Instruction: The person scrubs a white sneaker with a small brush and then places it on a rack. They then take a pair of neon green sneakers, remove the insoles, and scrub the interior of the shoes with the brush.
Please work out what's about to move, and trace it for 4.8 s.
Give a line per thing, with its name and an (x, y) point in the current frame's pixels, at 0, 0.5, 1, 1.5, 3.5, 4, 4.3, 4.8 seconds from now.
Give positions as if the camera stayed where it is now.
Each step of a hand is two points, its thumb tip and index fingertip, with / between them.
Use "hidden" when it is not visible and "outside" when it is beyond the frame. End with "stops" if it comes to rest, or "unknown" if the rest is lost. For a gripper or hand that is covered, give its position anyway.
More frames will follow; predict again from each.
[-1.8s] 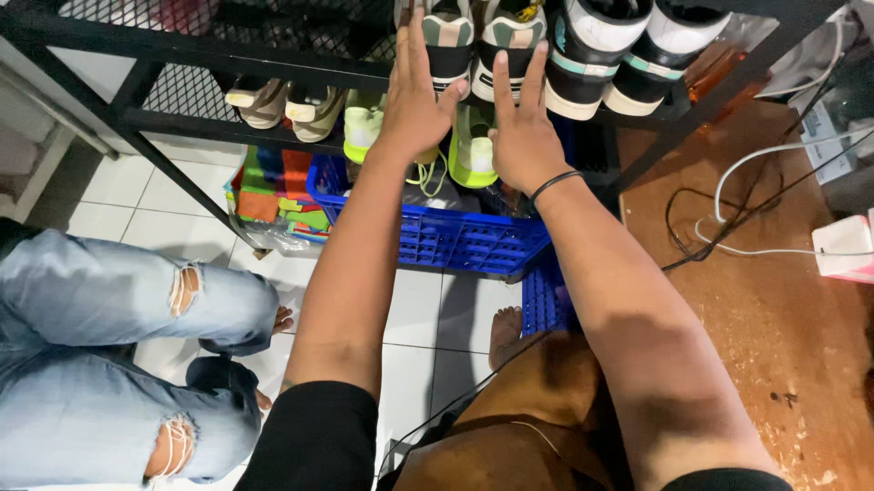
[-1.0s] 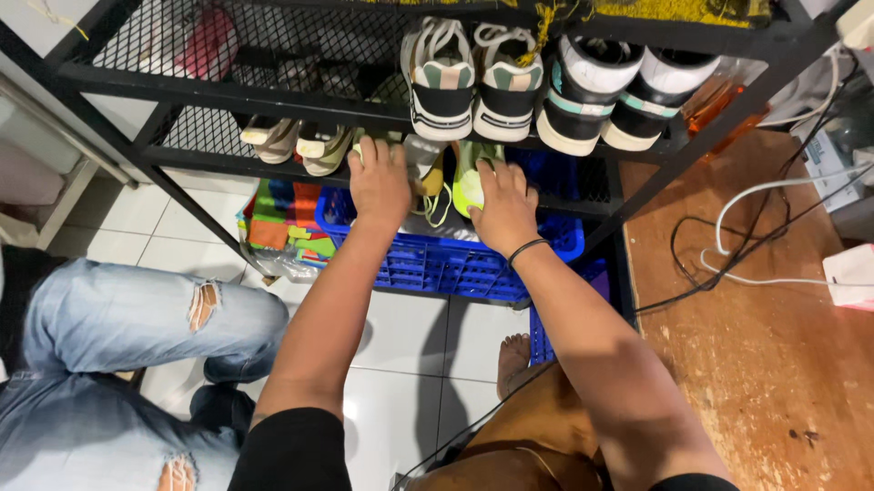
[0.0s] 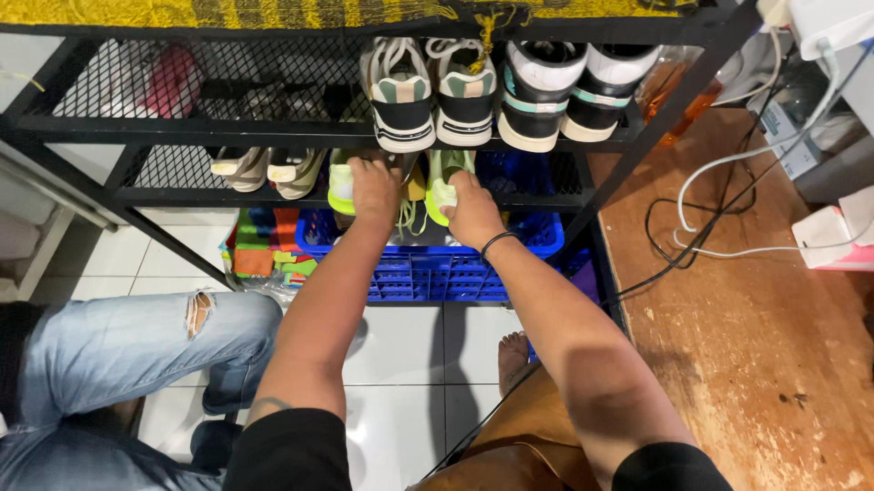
neon green sneaker: (351, 172) (353, 171) (364, 195) (393, 323) (742, 404) stops
neon green sneaker: (448, 180) (449, 181) (455, 203) (498, 284) (745, 418) stops
white insole with yellow underside: (401, 167) (403, 165) (412, 187) (446, 296) (787, 467) stops
white insole with yellow underside: (415, 187) (415, 185) (423, 224) (461, 362) (704, 490) stops
bunch of neon green shoelaces: (410, 215) (410, 215) (410, 215) (410, 215) (398, 171) (397, 174) (402, 185) (751, 454)
left hand: (393, 183)/(392, 186) (389, 180)/(388, 187) (395, 216)/(393, 219) (421, 352)/(423, 340) (423, 193)/(395, 179) (396, 196)/(393, 183) (398, 186)/(394, 184) (711, 487)/(707, 473)
right hand: (447, 217)/(454, 195) (450, 209)/(453, 191) (463, 248)/(465, 229) (523, 403)/(515, 380) unknown

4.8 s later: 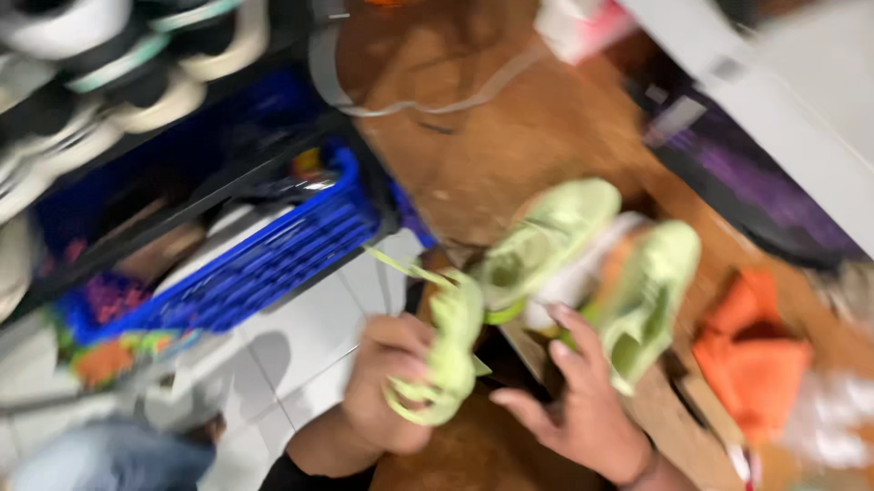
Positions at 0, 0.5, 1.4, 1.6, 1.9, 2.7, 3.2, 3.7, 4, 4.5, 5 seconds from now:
neon green sneaker: (544, 248) (544, 248) (544, 248) (544, 248) (544, 248) (544, 248) (544, 248) (545, 248) (546, 258) (560, 258) (546, 264)
neon green sneaker: (645, 303) (645, 303) (663, 307) (671, 316) (678, 326) stops
white insole with yellow underside: (584, 270) (584, 270) (584, 270) (605, 255) (599, 260) (646, 400) (696, 363) (655, 407) (612, 411) (563, 424) (556, 409)
white insole with yellow underside: (566, 315) (566, 315) (566, 315) (566, 315) (573, 288) (689, 298) (643, 279) stops
bunch of neon green shoelaces: (444, 348) (770, 357) (727, 351) stops
left hand: (429, 392)/(427, 379) (634, 325)/(659, 293) (587, 330)/(597, 332) (590, 313)/(604, 316) (577, 290)/(599, 285) (547, 301)/(551, 287) (516, 282)/(527, 274) (507, 252)/(510, 215) (536, 308)/(570, 257) (558, 270)/(549, 290) (559, 276)/(558, 268)
right hand: (501, 406)/(557, 349) (777, 372)/(804, 352) (615, 382)/(621, 366) (629, 380)/(632, 368) (651, 380)/(653, 383) (631, 393)/(637, 393) (696, 381)/(683, 372) (758, 475)/(664, 342) (670, 451)/(611, 363) (545, 473)/(566, 374) (529, 441)/(568, 349)

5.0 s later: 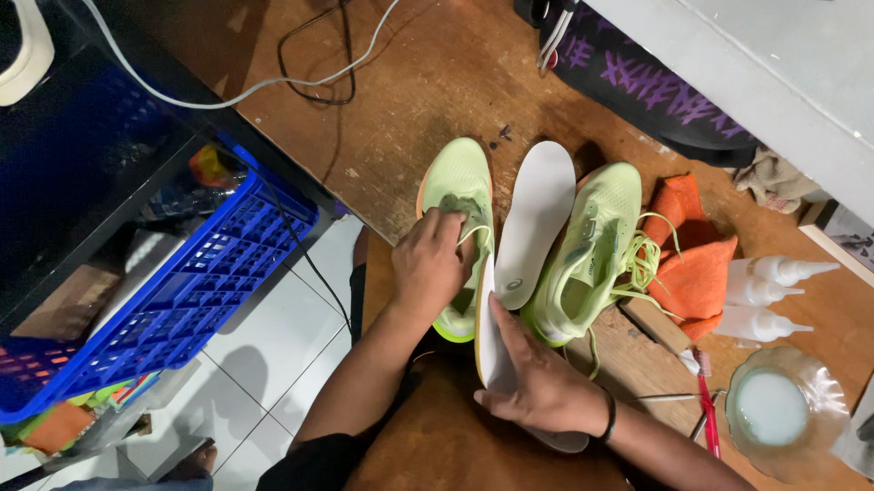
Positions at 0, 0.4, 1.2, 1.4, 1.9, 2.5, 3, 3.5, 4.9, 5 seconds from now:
neon green sneaker: (457, 225) (450, 196) (431, 224) (433, 211) (457, 240) (445, 238) (437, 256) (445, 291) (457, 257) (461, 254)
white insole with yellow underside: (508, 361) (514, 365) (526, 334) (535, 340) (582, 342) (528, 354) hidden hidden hidden hidden
left hand: (467, 236)/(463, 228) (460, 279)/(455, 266) (492, 290)/(489, 295) (454, 272)/(468, 270) (488, 268)/(488, 266) (506, 303)/(503, 302) (392, 285)/(410, 210) (395, 330)/(426, 249) (415, 276)/(431, 218) (419, 271)/(437, 215)
right hand: (480, 406)/(497, 306) (514, 406)/(490, 336) (522, 369)/(504, 310) (537, 378)/(510, 324) (550, 327)/(555, 338) (485, 308)/(481, 292) (478, 359)/(477, 334) (496, 374)/(505, 361) (501, 336)/(499, 332) (500, 328)/(497, 311)

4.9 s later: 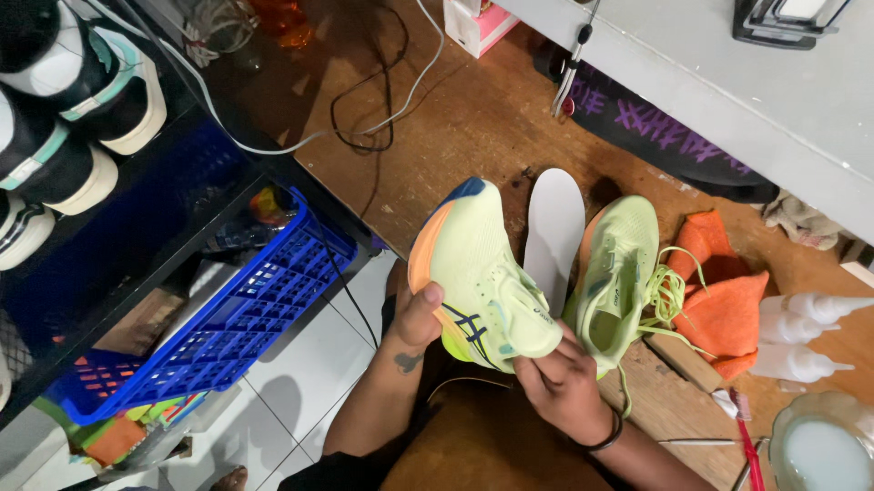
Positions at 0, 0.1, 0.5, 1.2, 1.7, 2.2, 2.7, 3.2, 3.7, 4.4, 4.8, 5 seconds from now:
neon green sneaker: (478, 280) (481, 277) (485, 277) (496, 292) (486, 289) (465, 261) (470, 263) (469, 266) (470, 266) (434, 270) (444, 269) (452, 265)
white insole with yellow underside: hidden hidden (536, 370) (534, 367) (529, 357) (499, 312) hidden hidden hidden (454, 321) (463, 314) hidden
left hand: (439, 295)/(456, 246) (442, 290)/(462, 243) (467, 297)/(481, 257) (468, 295)/(490, 266) (459, 269)/(498, 257) (443, 239)/(470, 234) (447, 240)/(464, 235) (447, 248)/(468, 240) (451, 247)/(471, 239) (400, 270)/(429, 247) (403, 269)/(437, 244) (422, 259)/(446, 243)
right hand: (520, 357)/(519, 353) (519, 350)/(516, 333) (515, 334)/(506, 317) (495, 332)/(490, 286) (479, 309)/(472, 293) (505, 328)/(490, 325) (501, 332)/(494, 341) (489, 327)/(490, 340) (495, 346)/(480, 346) (434, 402)/(446, 362) (446, 387)/(445, 361) (475, 368)/(484, 354)

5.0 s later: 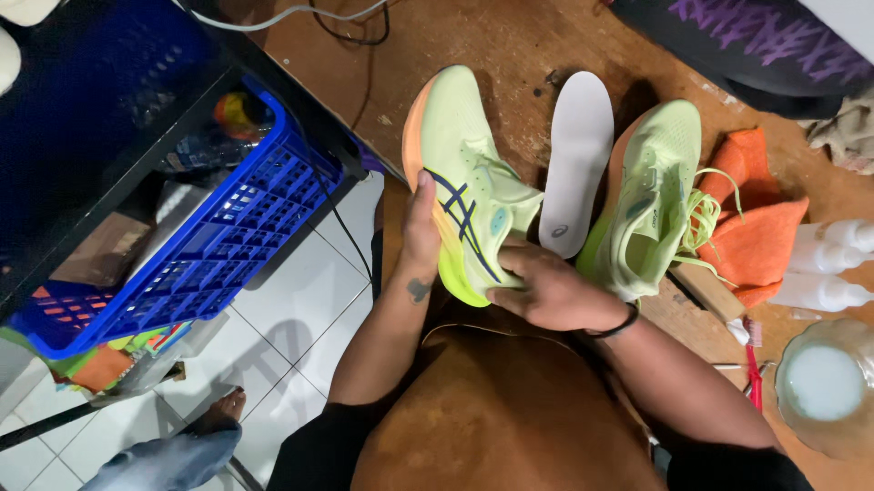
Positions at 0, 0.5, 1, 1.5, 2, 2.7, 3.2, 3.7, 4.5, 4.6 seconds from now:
neon green sneaker: (464, 188) (500, 181) (486, 182) (478, 160) (476, 142) (466, 144) stops
neon green sneaker: (643, 203) (643, 203) (643, 203) (643, 203) (643, 203) (643, 203) (646, 197) (592, 196) (587, 213) (590, 213)
white insole with yellow underside: hidden hidden hidden (483, 193) (476, 174) (474, 166) stops
white insole with yellow underside: (576, 164) (576, 164) (576, 164) (576, 164) (579, 165) (578, 196) (712, 292) (661, 305) (699, 335) (704, 333)
left hand: (432, 179)/(458, 161) (481, 173)/(483, 149) (451, 157)/(482, 143) (449, 133)/(459, 130) (482, 144)/(501, 116) (579, 231)/(577, 181) (654, 253)/(665, 233) (617, 211)/(614, 201) (615, 205)/(606, 208) (621, 215)/(611, 214)
right hand: (491, 303)/(500, 287) (494, 288)/(499, 273) (474, 309)/(493, 282) (536, 268)/(550, 248) (549, 254)/(546, 244) (596, 375)/(592, 341) (719, 301)/(733, 259) (629, 322)/(651, 257) (647, 293)/(650, 304) (654, 280)/(660, 307)

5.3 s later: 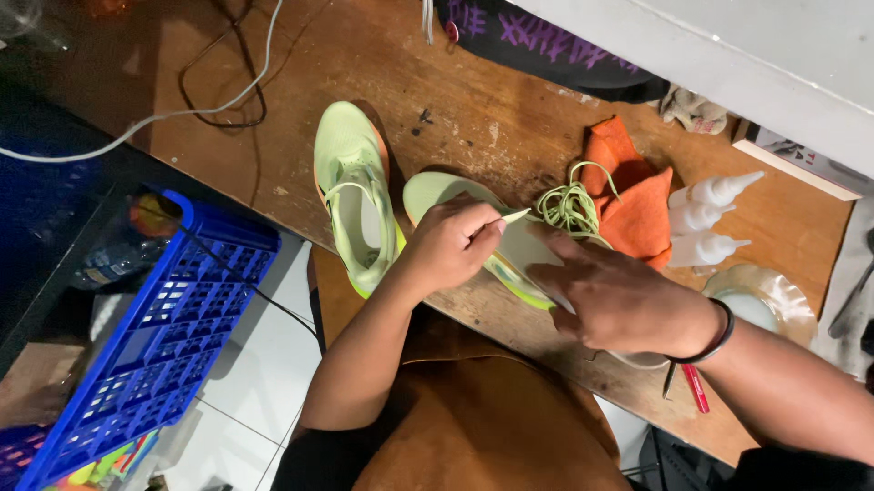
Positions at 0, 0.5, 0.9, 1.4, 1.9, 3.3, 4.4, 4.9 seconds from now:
neon green sneaker: (485, 239) (484, 234) (490, 232) (496, 241) (507, 209) (450, 258) (470, 227) (500, 214)
white insole with yellow underside: (567, 280) (520, 245) (530, 260) (545, 283) (563, 311) (514, 325) (499, 286) hidden
left hand: (504, 227)/(494, 241) (505, 228)/(503, 239) (508, 226)/(505, 237) (493, 222)/(496, 231) (485, 244)/(473, 220) (419, 303)/(381, 216) (444, 237)/(473, 224) (485, 226)/(509, 214)
right hand: (559, 322)/(534, 284) (530, 288)/(514, 280) (507, 261)/(516, 264) (511, 267)/(515, 272) (509, 275)/(525, 251) (514, 254)/(487, 235) (505, 311)/(498, 307) (534, 287)/(534, 289)

